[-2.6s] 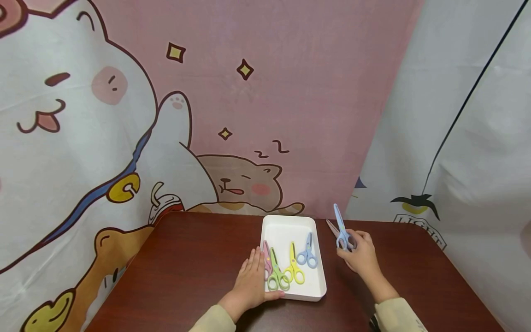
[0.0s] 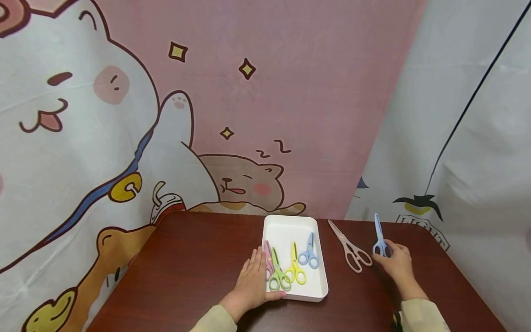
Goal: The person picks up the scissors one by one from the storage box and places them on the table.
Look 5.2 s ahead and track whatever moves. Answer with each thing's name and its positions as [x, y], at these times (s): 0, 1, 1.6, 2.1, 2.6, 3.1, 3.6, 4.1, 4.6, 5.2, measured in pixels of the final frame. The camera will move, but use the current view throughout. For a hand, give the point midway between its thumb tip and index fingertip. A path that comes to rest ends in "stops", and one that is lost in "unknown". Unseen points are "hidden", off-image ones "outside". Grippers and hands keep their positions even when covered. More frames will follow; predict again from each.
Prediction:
blue scissors: [380, 236] [378, 243] [379, 247] [378, 247] [377, 246] [380, 250] stops
right hand: [388, 250] [392, 256] [391, 257] [391, 258] [382, 245] [359, 242] [342, 242] [327, 247] [312, 254] [293, 266]

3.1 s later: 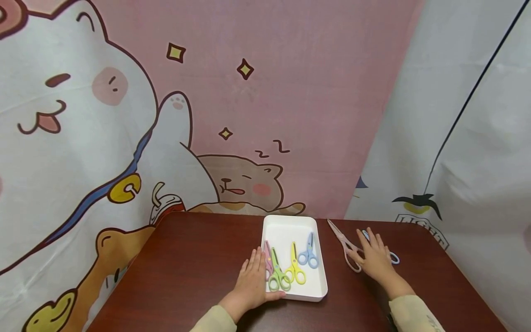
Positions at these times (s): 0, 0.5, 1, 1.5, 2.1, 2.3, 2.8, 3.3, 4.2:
green scissors: [277, 272] [277, 272] [277, 272] [277, 272] [277, 272] [277, 272] [277, 269] [278, 264] [280, 262]
right hand: [358, 242] [341, 241] [327, 247] [311, 254] [293, 266] [286, 268] [280, 272] [288, 273] [290, 273]

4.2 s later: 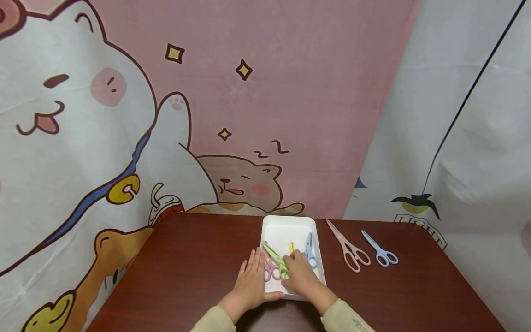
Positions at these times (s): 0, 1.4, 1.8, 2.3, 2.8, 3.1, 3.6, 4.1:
green scissors: [279, 262] [289, 252] [292, 250] [296, 249] [303, 246] [310, 244] [318, 243] [327, 242]
right hand: [289, 273] [296, 263] [300, 263] [303, 261] [311, 257] [318, 254] [326, 253] [335, 253]

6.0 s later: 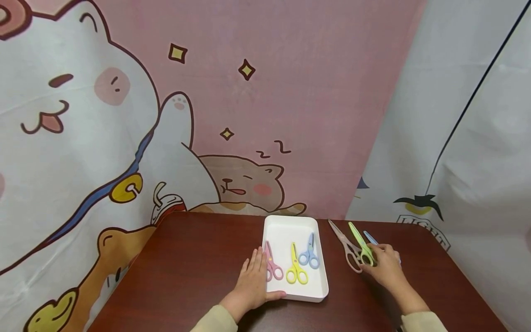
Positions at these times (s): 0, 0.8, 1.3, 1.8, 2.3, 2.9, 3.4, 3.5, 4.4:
green scissors: [363, 245] [372, 244] [381, 244] [387, 245] [394, 246] [402, 248] [405, 254] stops
right hand: [371, 256] [381, 256] [390, 255] [396, 255] [403, 257] [414, 259] [419, 266] stops

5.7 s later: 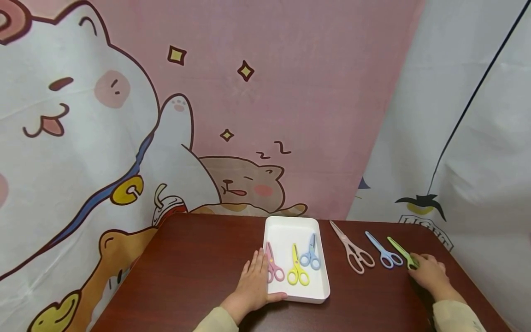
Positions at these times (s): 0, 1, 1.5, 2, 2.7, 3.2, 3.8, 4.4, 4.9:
right hand: [418, 263] [371, 243] [345, 246] [326, 249] [307, 254] [296, 263] [297, 272] [299, 274] [303, 272]

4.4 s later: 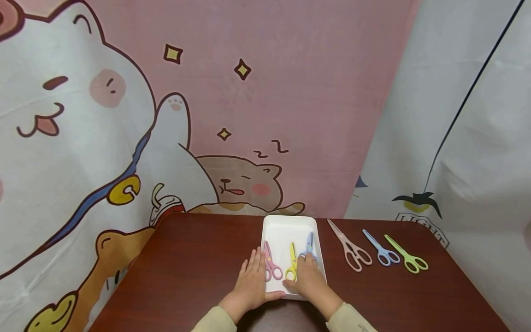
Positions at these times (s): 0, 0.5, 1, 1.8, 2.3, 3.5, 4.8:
yellow scissors: [294, 264] [293, 262] [292, 263] [293, 252] [298, 246] [312, 239] [334, 245]
right hand: [297, 272] [301, 270] [301, 270] [302, 263] [307, 257] [320, 251] [344, 257]

